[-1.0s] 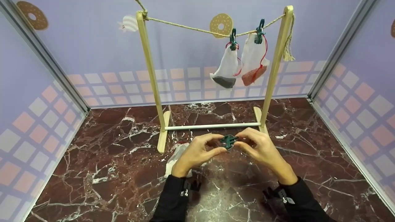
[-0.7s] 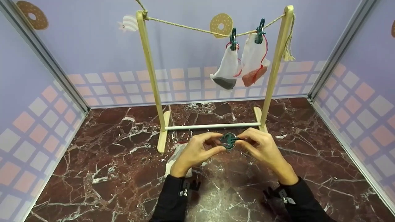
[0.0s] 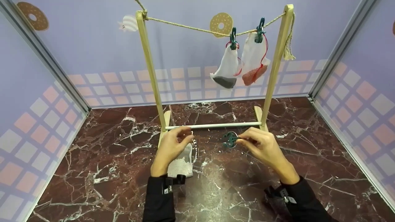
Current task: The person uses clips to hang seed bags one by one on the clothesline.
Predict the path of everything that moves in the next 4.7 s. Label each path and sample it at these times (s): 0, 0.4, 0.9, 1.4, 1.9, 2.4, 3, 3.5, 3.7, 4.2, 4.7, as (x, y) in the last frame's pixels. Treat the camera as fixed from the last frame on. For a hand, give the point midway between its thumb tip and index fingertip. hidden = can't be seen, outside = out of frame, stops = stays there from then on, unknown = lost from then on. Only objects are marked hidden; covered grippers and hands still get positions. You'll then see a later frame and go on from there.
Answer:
dark green clip: (230, 140) (231, 140) (231, 139) (231, 139) (231, 139) (231, 139) (230, 140) (230, 140) (230, 140) (223, 126) (215, 72)
mesh bag of white seeds: (181, 163) (181, 163) (183, 162) (184, 163) (186, 163) (186, 163) (190, 171) (191, 169) (193, 177) (194, 137) (186, 89)
left hand: (190, 131) (180, 140) (180, 145) (182, 153) (180, 153) (182, 150) (186, 156) (186, 157) (189, 162) (190, 128) (181, 75)
right hand: (237, 139) (236, 139) (236, 139) (236, 139) (236, 139) (236, 139) (235, 139) (235, 139) (233, 140) (227, 124) (222, 71)

